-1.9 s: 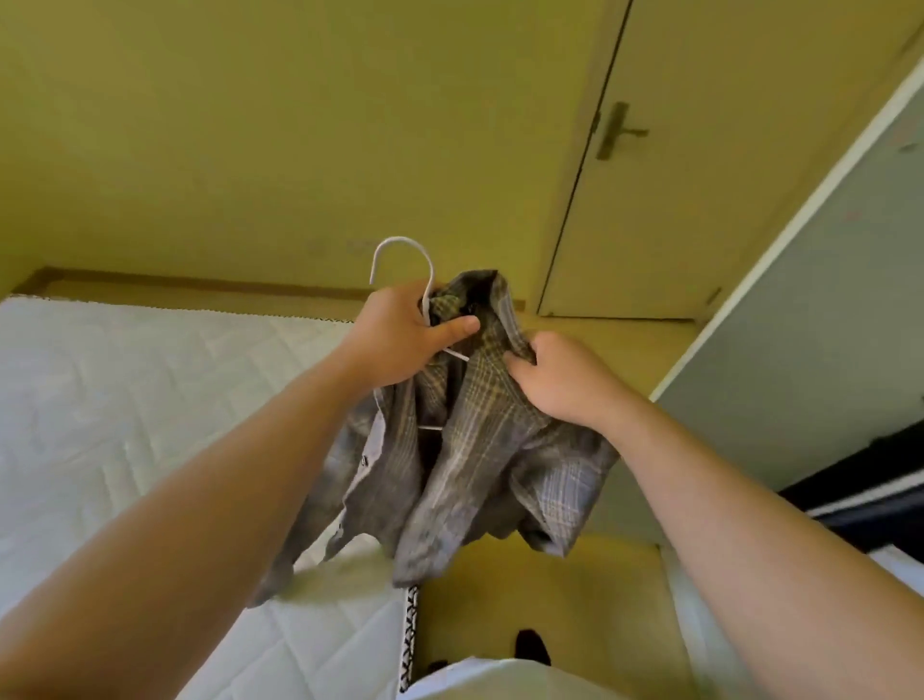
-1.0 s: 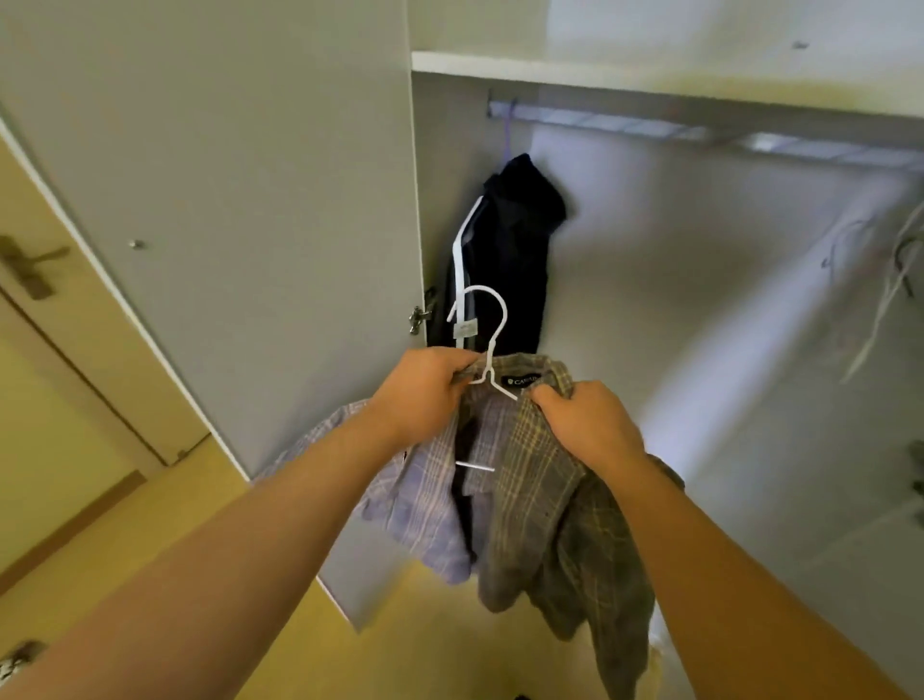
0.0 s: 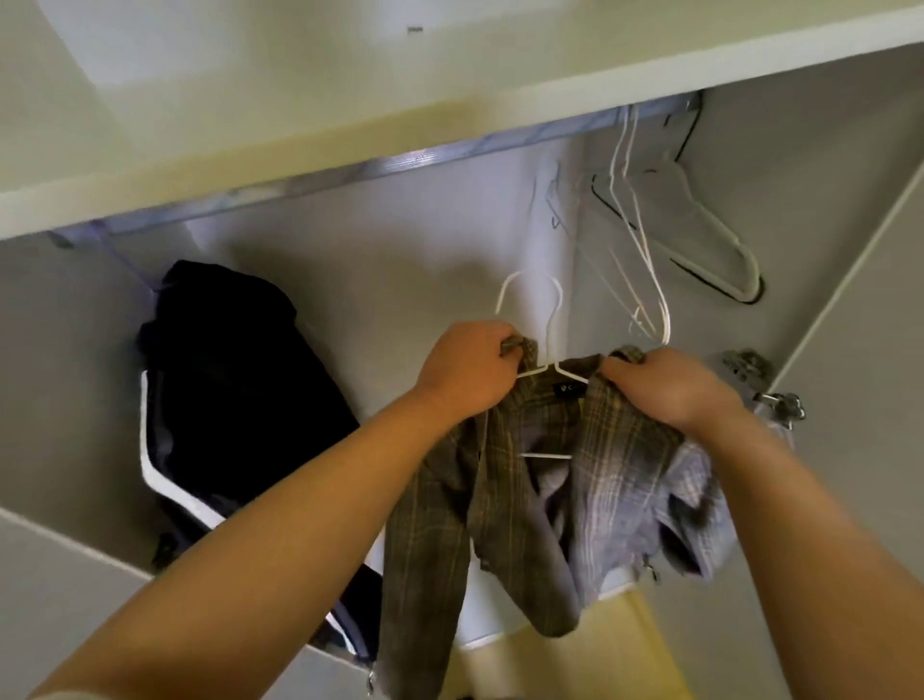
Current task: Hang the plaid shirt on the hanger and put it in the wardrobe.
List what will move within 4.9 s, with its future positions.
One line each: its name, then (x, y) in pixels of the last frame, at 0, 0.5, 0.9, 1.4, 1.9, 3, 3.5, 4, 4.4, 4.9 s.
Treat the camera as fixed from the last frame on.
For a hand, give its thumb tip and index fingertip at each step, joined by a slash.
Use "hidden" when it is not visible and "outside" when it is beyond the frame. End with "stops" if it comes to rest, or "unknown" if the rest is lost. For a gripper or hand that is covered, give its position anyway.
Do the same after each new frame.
gray plaid shirt: (549, 483) (533, 394) (512, 341) (502, 331) (484, 346) (449, 343) (458, 322) (450, 330) (453, 355) (462, 357)
white wire hanger: (552, 364) (521, 247) (497, 189) (489, 193) (464, 219) (464, 210) (469, 211) (461, 219) (465, 220) (470, 220)
left hand: (514, 345)/(516, 355) (458, 230)/(459, 229) (449, 207)/(442, 209) (437, 214)/(431, 201) (419, 260)/(414, 262) (430, 255)/(414, 252) (411, 208)/(406, 212) (406, 217)/(416, 220) (419, 216)/(423, 229) (417, 227)/(406, 253)
right hand: (596, 360)/(630, 396) (565, 265)/(577, 298) (539, 212)/(542, 240) (537, 210)/(547, 235) (500, 240)/(522, 252) (476, 246)/(509, 239) (469, 235)/(498, 243) (498, 215)/(490, 223) (493, 227)/(482, 238) (525, 239)/(533, 246)

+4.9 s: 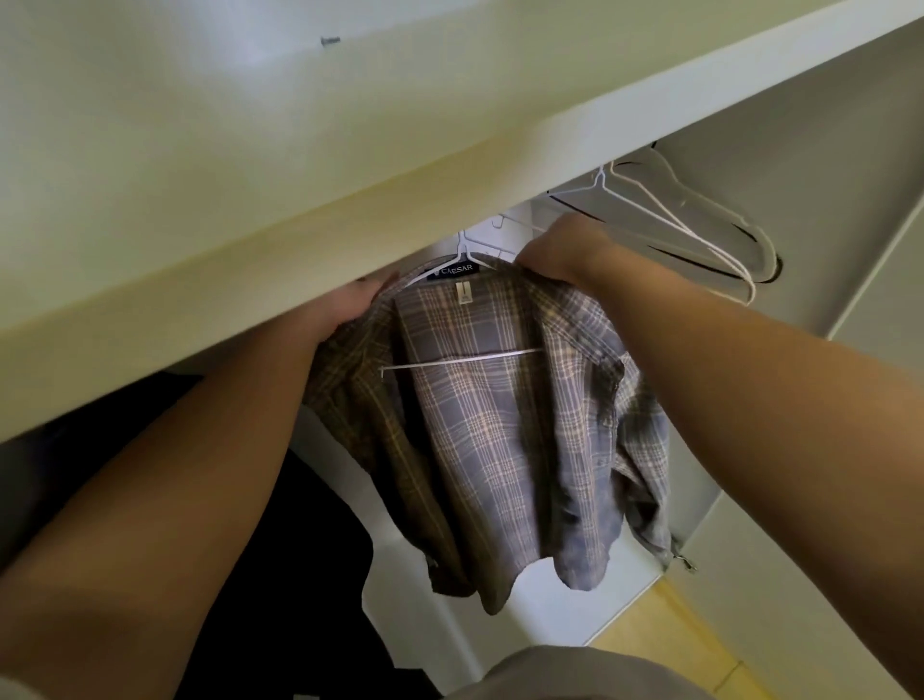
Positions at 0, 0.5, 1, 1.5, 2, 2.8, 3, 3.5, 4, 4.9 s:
gray plaid shirt: (488, 411) (483, 382) (483, 374) (490, 379) (486, 381) (486, 385) (486, 391) (502, 389) stops
left hand: (397, 270)/(385, 302) (383, 345)/(371, 343) (413, 407)/(396, 403) (438, 433)/(424, 428) (455, 444)/(425, 437) (440, 446)/(443, 435) (449, 439)/(458, 422) (476, 443)/(478, 427) (481, 438)/(485, 424) (478, 434)/(485, 423)
right hand: (529, 259)/(544, 266) (539, 319)/(564, 291) (570, 358)/(579, 367) (538, 426)/(544, 436) (519, 447)/(537, 435) (534, 431)/(526, 428) (512, 462)/(505, 449) (502, 445)/(502, 441) (499, 456)/(495, 446) (489, 444)/(496, 436)

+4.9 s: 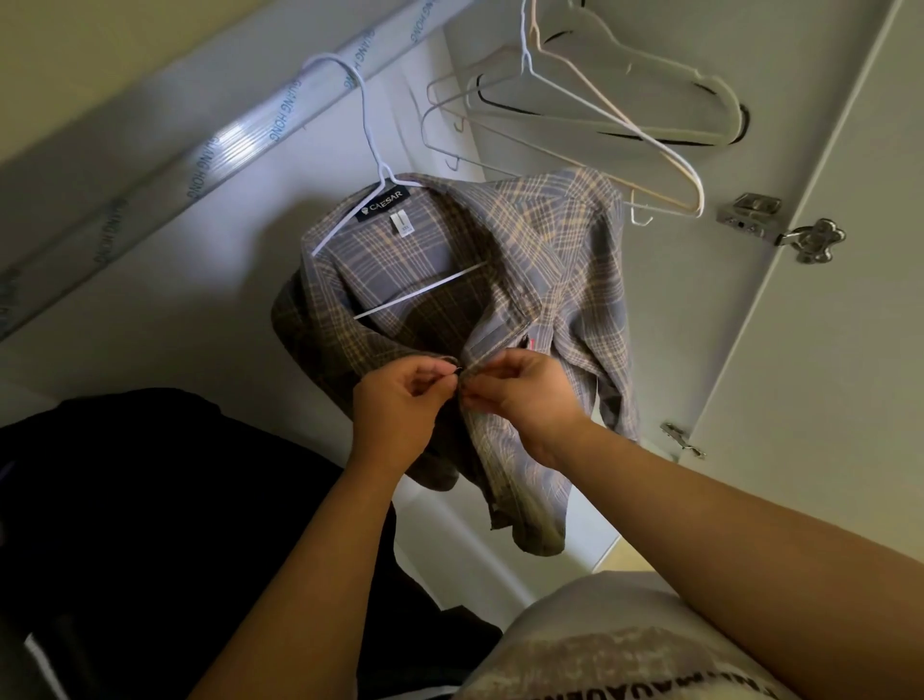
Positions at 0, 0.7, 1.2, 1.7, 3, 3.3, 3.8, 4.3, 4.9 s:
left hand: (452, 381)/(455, 368) (452, 360)/(460, 368) (437, 368)/(439, 361) (440, 366)/(442, 356) (464, 397)/(474, 372) (461, 399)/(470, 387) (476, 412)/(480, 407) (472, 414)/(473, 403) (468, 419)/(470, 411)
right hand: (465, 388)/(470, 378) (458, 376)/(462, 374) (454, 385)/(459, 377) (465, 375)/(458, 378) (469, 389)/(461, 397) (479, 391)/(478, 391) (501, 402)/(496, 417) (491, 411)/(488, 397) (468, 420)/(472, 404)

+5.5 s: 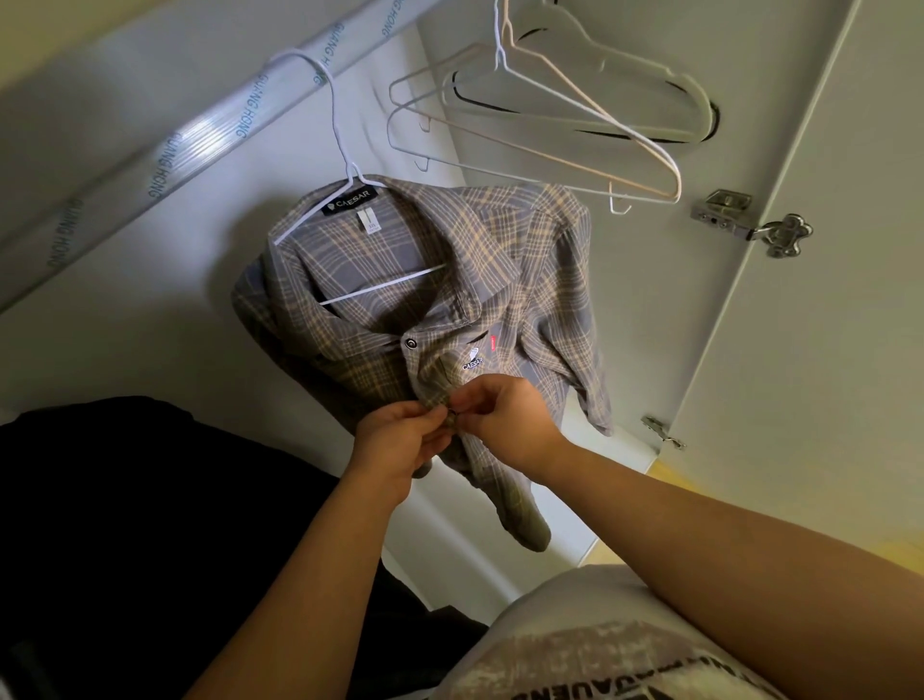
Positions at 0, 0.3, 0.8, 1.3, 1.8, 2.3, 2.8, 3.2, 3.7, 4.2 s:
left hand: (442, 412)/(445, 409) (443, 415)/(442, 414) (445, 415)/(444, 414) (449, 408)/(447, 408) (443, 393)/(438, 392) (438, 397)/(441, 385) (457, 437)/(454, 446) (446, 414)/(456, 414) (449, 420)/(448, 410) (442, 424)/(458, 420)
right hand: (463, 420)/(453, 407) (453, 417)/(452, 404) (462, 407)/(460, 413) (466, 409)/(464, 405) (435, 442)/(466, 428) (460, 407)/(464, 411) (478, 369)/(475, 381) (472, 434)/(458, 393) (467, 415)/(465, 398) (492, 410)/(480, 406)

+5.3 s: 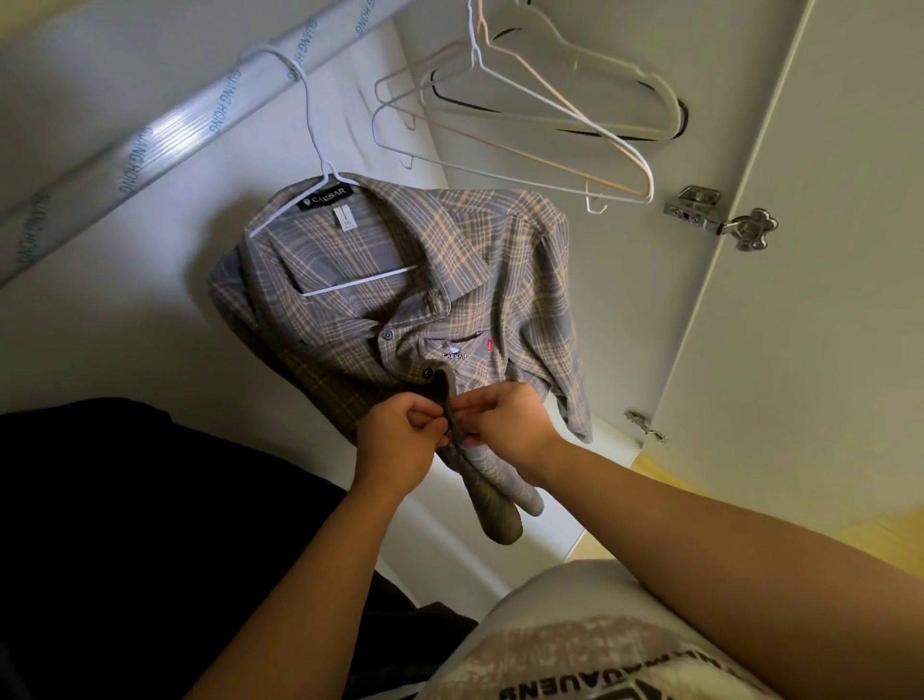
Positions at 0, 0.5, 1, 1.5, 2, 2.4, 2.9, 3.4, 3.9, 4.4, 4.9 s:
left hand: (441, 424)/(441, 417) (441, 431)/(429, 417) (437, 414)/(444, 411) (436, 415)/(432, 410) (434, 416)/(432, 405) (424, 398)/(423, 390) (421, 432)/(426, 398) (417, 415)/(417, 419) (421, 408)/(409, 412) (429, 406)/(442, 410) (432, 439)/(441, 421)
right hand: (467, 423)/(454, 411) (459, 437)/(452, 418) (450, 425)/(444, 413) (447, 424)/(450, 412) (457, 419)/(450, 420) (440, 432)/(443, 408) (445, 412)/(435, 408) (465, 427)/(454, 413) (461, 396)/(460, 403) (461, 438)/(454, 400) (466, 441)/(464, 417)

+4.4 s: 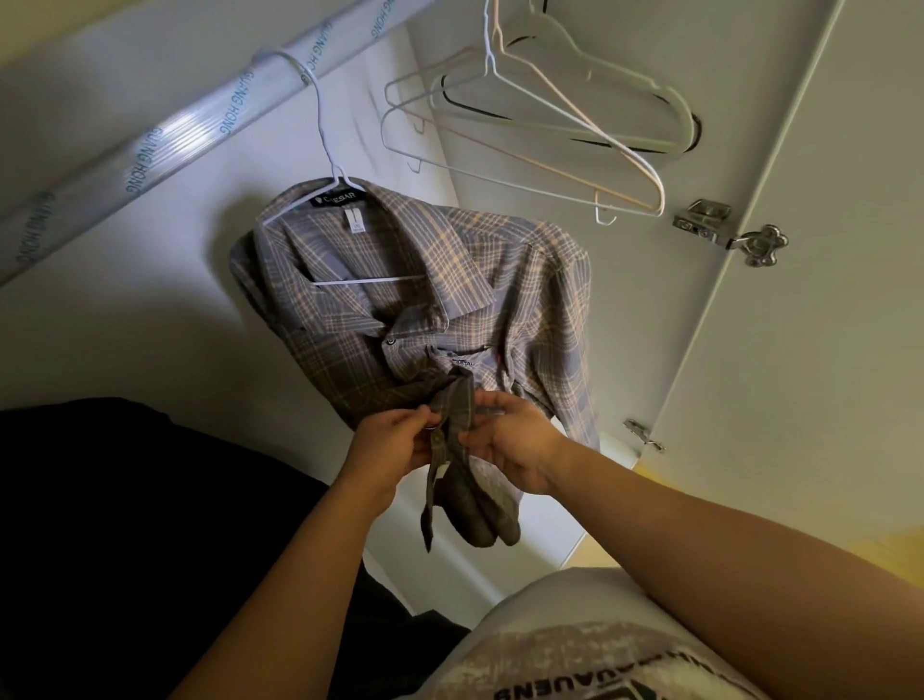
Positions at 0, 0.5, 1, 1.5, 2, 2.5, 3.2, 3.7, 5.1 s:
left hand: (432, 414)/(445, 419) (434, 447)/(443, 429) (452, 454)/(451, 445) (451, 452)/(450, 445) (450, 450)/(451, 444) (453, 453)/(469, 440) (449, 441)/(459, 438) (444, 436)/(455, 434) (441, 461)/(428, 442)
right hand: (463, 448)/(457, 409) (468, 451)/(467, 427) (471, 456)/(469, 427) (466, 456)/(466, 426) (464, 450)/(464, 423) (457, 447)/(463, 417) (451, 462)/(449, 432) (446, 457)/(453, 432) (484, 440)/(482, 436)

